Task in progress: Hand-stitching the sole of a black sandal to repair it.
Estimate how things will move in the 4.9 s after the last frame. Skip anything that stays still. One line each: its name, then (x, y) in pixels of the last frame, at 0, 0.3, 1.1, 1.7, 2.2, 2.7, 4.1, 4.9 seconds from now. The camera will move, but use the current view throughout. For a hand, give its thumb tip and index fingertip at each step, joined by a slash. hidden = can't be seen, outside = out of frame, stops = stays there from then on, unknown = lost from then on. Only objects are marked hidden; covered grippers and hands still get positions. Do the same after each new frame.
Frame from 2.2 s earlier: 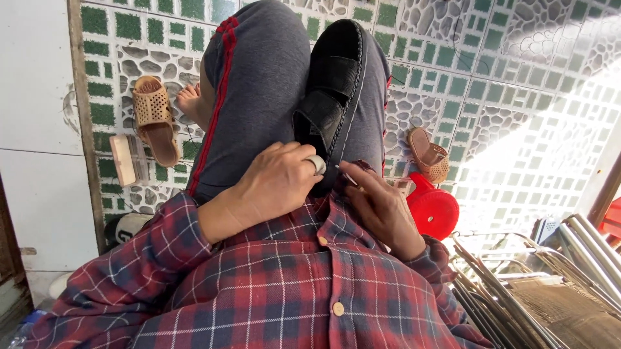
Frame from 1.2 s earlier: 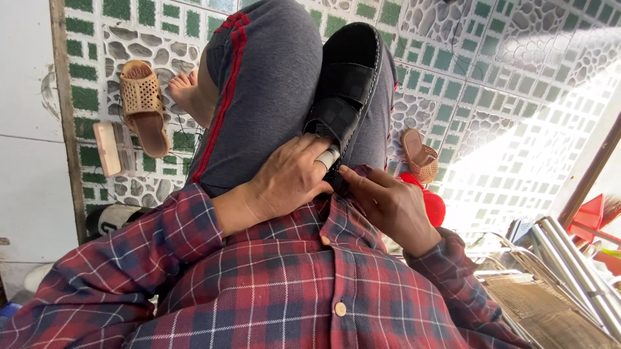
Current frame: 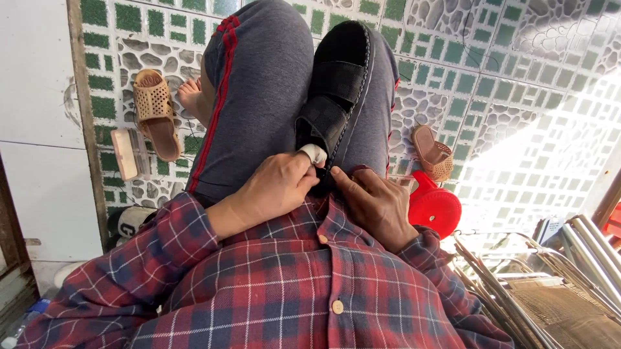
black two-strap sandal: (334, 100) (329, 99) (324, 100) (328, 100) (330, 100) (325, 100) (321, 95) (315, 91)
wooden-handled stitching awl: (340, 177) (338, 180) (389, 199) (365, 198) (361, 200) hidden (342, 168) (330, 166)
left hand: (318, 181)/(307, 181) (315, 176)/(307, 179) (318, 169)/(312, 174) (320, 174)/(313, 174) (319, 174)/(317, 164) (325, 189)/(323, 180) (311, 183)/(283, 150) (303, 190)/(283, 147)
right hand: (347, 185)/(329, 170) (348, 185)/(330, 169) (386, 206)/(371, 189) (356, 198)/(355, 196) (359, 196)/(357, 193) outside (337, 173)/(326, 146) (327, 177)/(309, 148)

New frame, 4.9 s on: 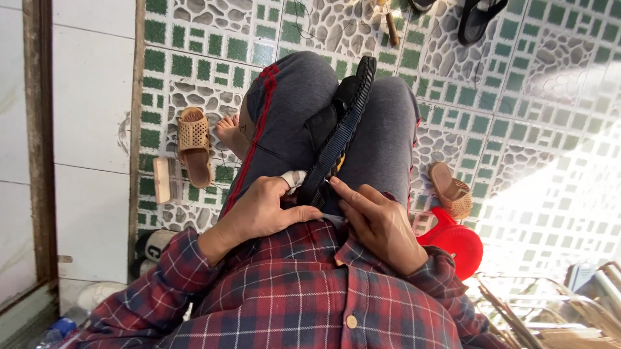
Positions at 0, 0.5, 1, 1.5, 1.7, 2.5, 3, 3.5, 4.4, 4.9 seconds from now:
black two-strap sandal: (339, 129) (333, 135) (339, 136) (330, 141) (330, 141) (342, 140) (346, 143) (342, 141) (348, 133) (347, 132)
wooden-handled stitching awl: (347, 196) (342, 193) (345, 196) (344, 199) (342, 201) (346, 202) (349, 206) (345, 207) (356, 198) (365, 202)
left hand: (322, 216)/(307, 176) (324, 223)/(308, 180) (330, 222)/(313, 184) (326, 221)/(311, 185) (326, 220)/(310, 186) (330, 223)/(317, 189) (295, 182)/(293, 175) (278, 231)/(292, 214) (319, 189)/(315, 175) (336, 194)/(335, 176)
right hand: (344, 206)/(330, 178) (332, 204)/(324, 183) (331, 204)/(330, 186) (339, 208)/(329, 187) (339, 207)/(327, 186) (331, 203)/(332, 190) (338, 207)/(340, 194) (337, 208)/(337, 197) (349, 204)/(343, 191) (372, 211)/(354, 189)

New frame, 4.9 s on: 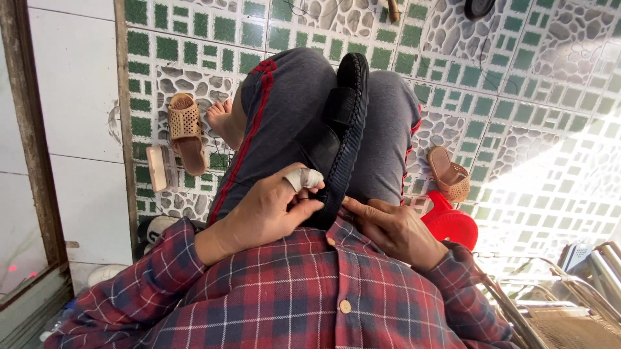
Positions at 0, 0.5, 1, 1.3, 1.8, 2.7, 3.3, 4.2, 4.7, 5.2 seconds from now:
black two-strap sandal: (337, 138) (339, 134) (329, 122) (334, 123) (337, 129) (326, 119) (333, 132) (402, 138) (363, 163) (544, 197)
wooden-handled stitching awl: (355, 210) (390, 234) (382, 223) (379, 228) (363, 222) (367, 223) (369, 224) (446, 203) (404, 218) (443, 210)
left hand: (324, 205)/(322, 185) (346, 216)/(345, 167) (335, 211)/(337, 163) (333, 213)/(336, 164) (347, 230)/(348, 172) (304, 205)/(330, 176) (339, 241)/(342, 167) (338, 250)/(362, 244) (348, 190)/(343, 109) (319, 196)/(326, 183)
right hand: (363, 219)/(344, 196) (396, 246)/(379, 220) (379, 230)/(376, 216) (374, 233)/(372, 220) (348, 234)/(348, 196) (521, 271)/(505, 279) (353, 227)/(348, 212) (424, 216)/(418, 194) (403, 230)/(390, 206) (529, 247)/(520, 235)

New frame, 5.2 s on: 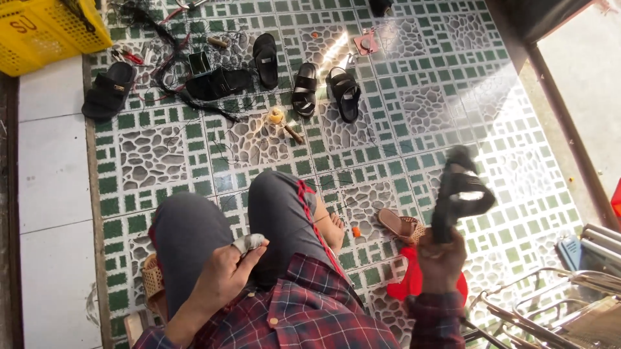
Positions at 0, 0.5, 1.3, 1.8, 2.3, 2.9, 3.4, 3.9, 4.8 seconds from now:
black two-strap sandal: (458, 194) (402, 197) (354, 157) (367, 140) (364, 107) stops
black two-strap sandal: (265, 60) (265, 60) (265, 60) (265, 60) (265, 60) (259, 57) (262, 47) (216, 156) (231, 176)
black two-strap sandal: (218, 83) (218, 83) (218, 83) (218, 83) (218, 83) (218, 83) (218, 83) (218, 83) (217, 101)
wooden-handled stitching awl: (386, 236) (412, 222) (362, 169) (377, 153) (284, 114) hidden hidden (224, 150) hidden
left hand: (262, 252)/(265, 243) (228, 226)/(229, 216) (256, 196)/(251, 192) (269, 210)/(266, 208) (204, 185)/(198, 186) (197, 199)/(195, 187) (196, 180)/(195, 192) (202, 195)/(193, 187) (212, 211)/(202, 203)
right hand: (451, 229)/(440, 224) (413, 207)/(405, 207) (359, 158)/(357, 160) (375, 139)/(372, 140) (282, 114)/(282, 113) (244, 73)/(245, 65) (257, 48)/(262, 45) (222, 154)/(220, 153) (224, 106)/(226, 104)

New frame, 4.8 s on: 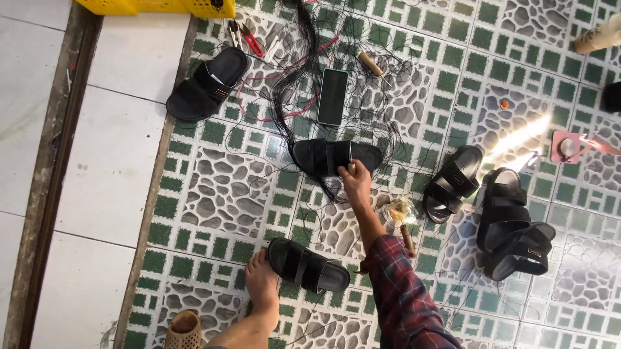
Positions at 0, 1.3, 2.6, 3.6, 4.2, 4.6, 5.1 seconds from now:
black two-strap sandal: (309, 267) (309, 267) (310, 265) outside outside outside outside
black two-strap sandal: (336, 157) (272, 260) (211, 255) stops
left hand: (270, 267)/(263, 250) (238, 280)/(228, 267) (309, 293)/(315, 294) outside outside outside outside
right hand: (340, 168)/(344, 163) (315, 229)/(314, 234) (320, 239)/(324, 235) unknown

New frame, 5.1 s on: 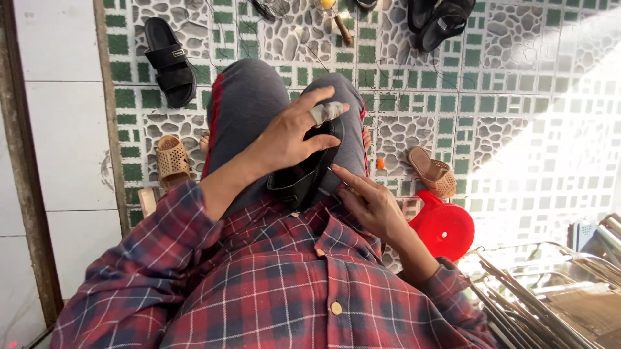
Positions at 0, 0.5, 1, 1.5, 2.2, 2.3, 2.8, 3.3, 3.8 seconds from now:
black two-strap sandal: (306, 165) (314, 162) (312, 160) (311, 165) (308, 164) (306, 164) (281, 149) (324, 147) (315, 147)
wooden-handled stitching awl: (353, 192) (350, 180) (346, 175) (342, 175) (332, 169) (333, 168) (332, 175) (336, 171) (340, 167)
left hand: (338, 141)/(342, 109) (350, 141)/(351, 120) (352, 140)/(350, 119) (355, 144)/(351, 121) (352, 147)/(349, 125) (350, 146)/(347, 122) (334, 96)/(339, 90) unknown
right hand: (339, 197)/(333, 167) (341, 187)/(334, 161) (347, 185)/(337, 160) (355, 185)/(336, 159) (338, 178)/(329, 160) (337, 179)/(330, 159) (351, 98)/(354, 84) (334, 153)/(325, 129) (342, 175)/(328, 156)

